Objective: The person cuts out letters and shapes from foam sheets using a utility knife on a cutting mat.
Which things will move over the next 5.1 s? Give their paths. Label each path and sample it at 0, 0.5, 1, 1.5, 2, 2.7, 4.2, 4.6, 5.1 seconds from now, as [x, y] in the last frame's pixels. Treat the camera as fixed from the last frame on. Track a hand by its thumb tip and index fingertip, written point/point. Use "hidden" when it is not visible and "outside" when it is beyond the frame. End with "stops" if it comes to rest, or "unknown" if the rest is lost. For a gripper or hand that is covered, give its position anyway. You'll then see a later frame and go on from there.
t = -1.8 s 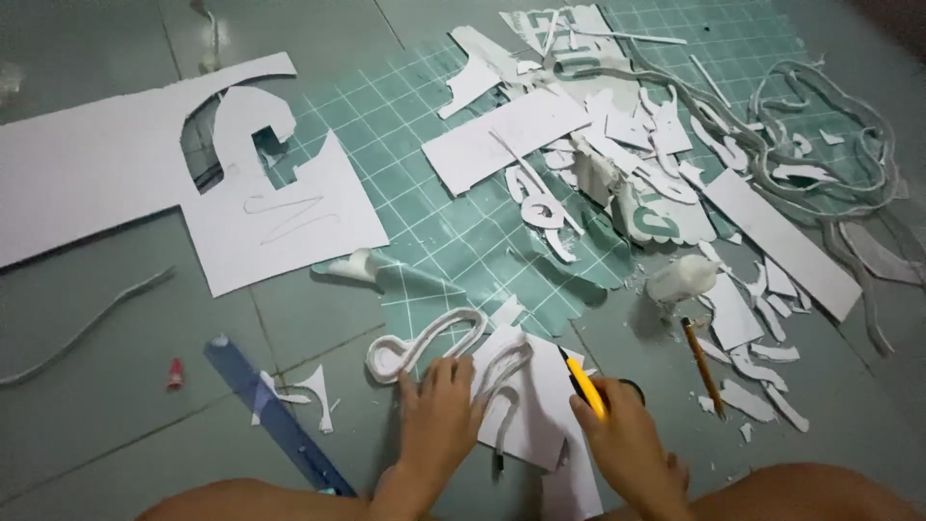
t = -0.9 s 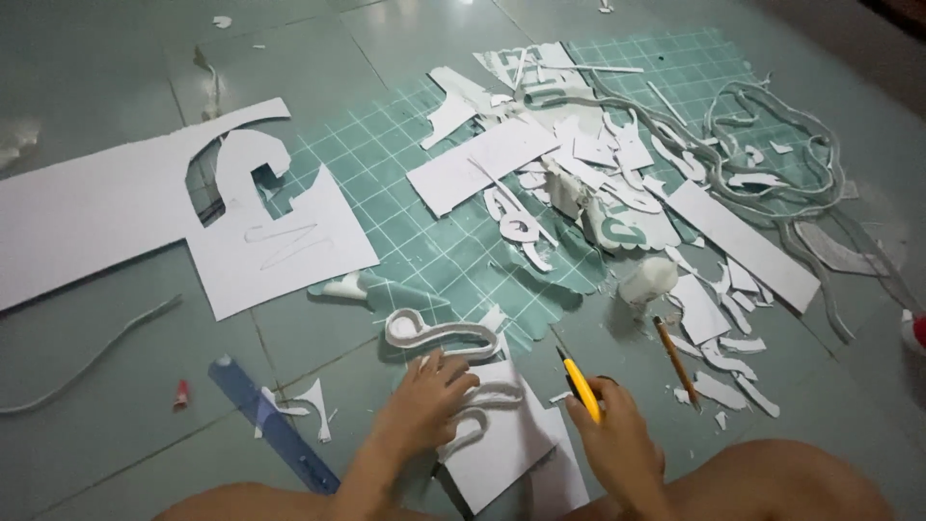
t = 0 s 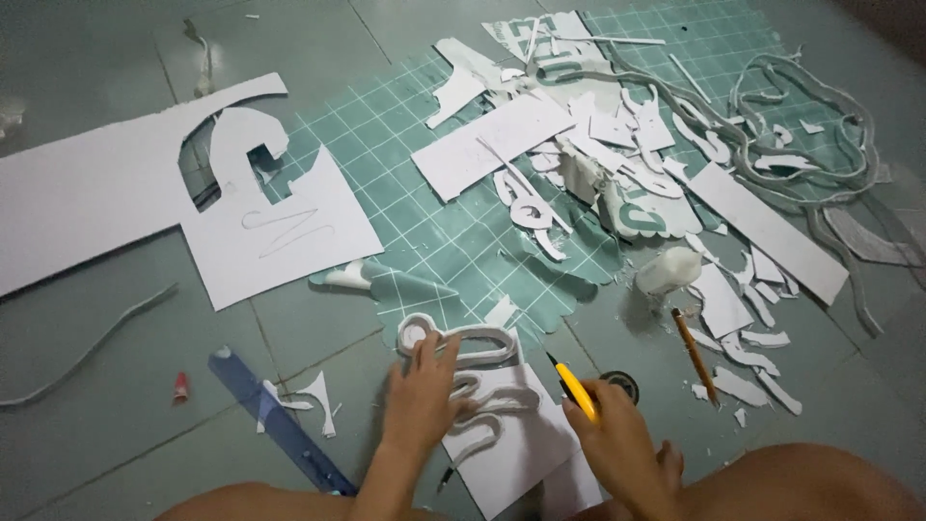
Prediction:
yellow utility knife: [574, 389] [560, 422] [537, 405] [546, 404] [543, 405] [540, 402] [538, 421] [541, 416] [531, 401]
left hand: [471, 406]/[455, 336] [449, 356]/[437, 330] [447, 348]/[425, 318] stops
right hand: [570, 409]/[577, 393] [565, 440]/[565, 417] [556, 429]/[543, 405] [570, 431]/[547, 402] [570, 432]/[543, 401] [565, 425]/[547, 408] [550, 428]/[540, 439] [560, 433]/[551, 444] [551, 425]/[539, 413]

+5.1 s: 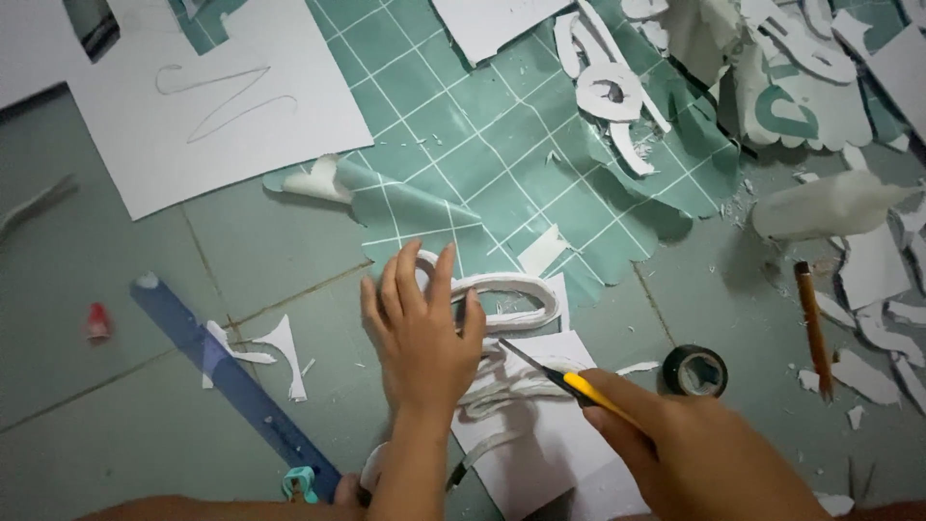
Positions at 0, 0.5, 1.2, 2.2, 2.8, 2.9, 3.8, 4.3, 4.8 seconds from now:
yellow utility knife: [580, 385] [581, 383] [580, 385] [578, 389] [577, 392] [578, 394] [578, 404] [588, 400] [581, 390]
right hand: [605, 426]/[588, 401] [604, 420]/[585, 400] [604, 423]/[584, 395] [608, 430]/[602, 411] [605, 433]/[590, 403] [600, 438]/[587, 407] [594, 427]/[577, 426] [607, 433]/[591, 426] [607, 424]/[590, 408]

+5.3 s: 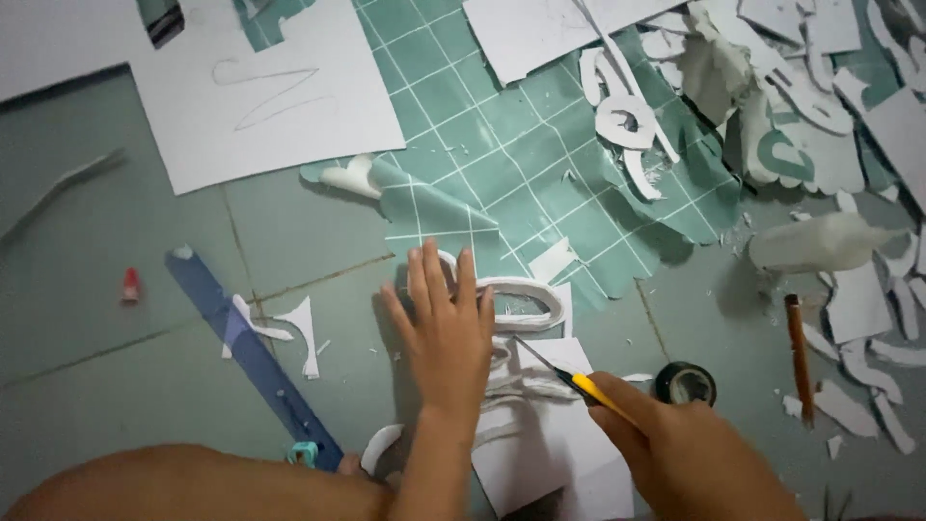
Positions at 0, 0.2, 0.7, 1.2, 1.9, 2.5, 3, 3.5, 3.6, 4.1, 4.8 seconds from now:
yellow utility knife: [587, 386] [583, 383] [581, 385] [584, 390] [581, 390] [580, 399] [580, 410] [588, 391] [589, 392] [588, 388] [595, 409]
right hand: [606, 419]/[594, 398] [604, 415]/[592, 386] [605, 420]/[588, 390] [604, 417]/[588, 393] [603, 420]/[585, 399] [591, 429]/[572, 406] [599, 437]/[581, 423] [605, 422]/[588, 395] [605, 423]/[585, 399] [605, 412]/[588, 393] [611, 441]/[595, 433]

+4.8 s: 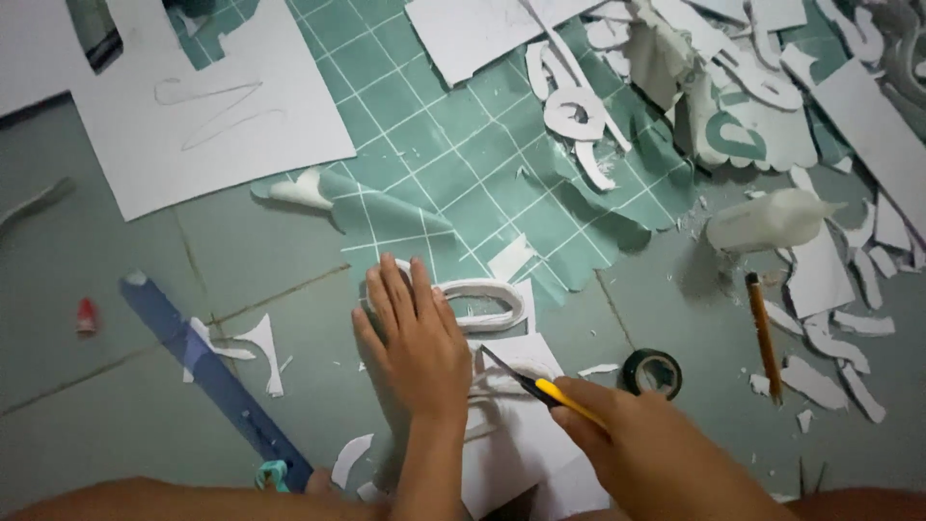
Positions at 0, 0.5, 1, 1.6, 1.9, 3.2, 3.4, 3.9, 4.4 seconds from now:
yellow utility knife: [553, 392] [541, 377] [540, 378] [542, 376] [536, 378] [550, 392] [552, 387] [542, 377] [539, 376]
right hand: [567, 422]/[555, 416] [558, 408]/[543, 381] [556, 407]/[542, 382] [559, 403]/[542, 382] [554, 400]/[534, 387] [561, 417]/[568, 435] [566, 419]/[558, 408] [555, 410]/[546, 389] [553, 407]/[544, 385]

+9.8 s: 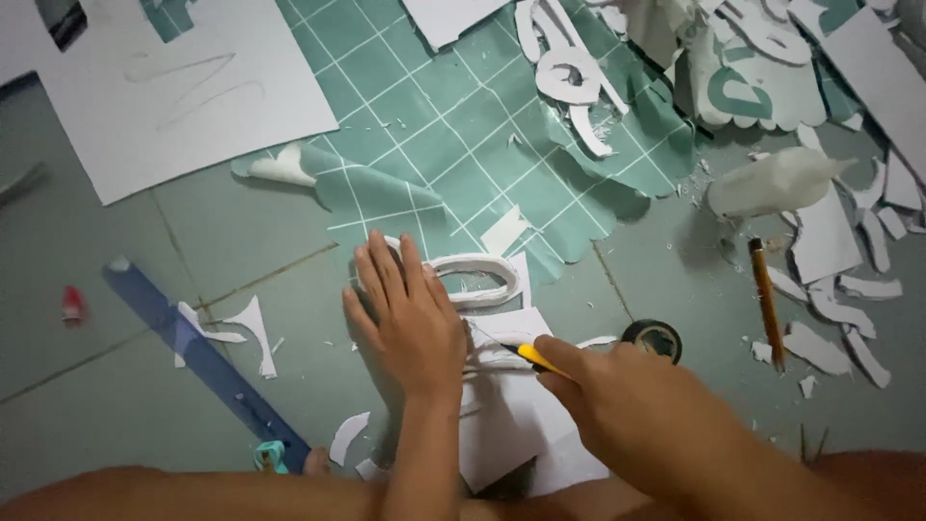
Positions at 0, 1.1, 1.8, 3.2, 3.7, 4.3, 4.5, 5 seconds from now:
yellow utility knife: [534, 356] [544, 370] [558, 359] [554, 364] [536, 383] [519, 392] [525, 381] [537, 370]
right hand: [552, 383]/[542, 366] [563, 397]/[548, 372] [577, 392]/[563, 368] [569, 396]/[564, 378] [542, 414]/[544, 382] [519, 411]/[530, 426] [528, 399]/[544, 419] [539, 397]/[563, 417]

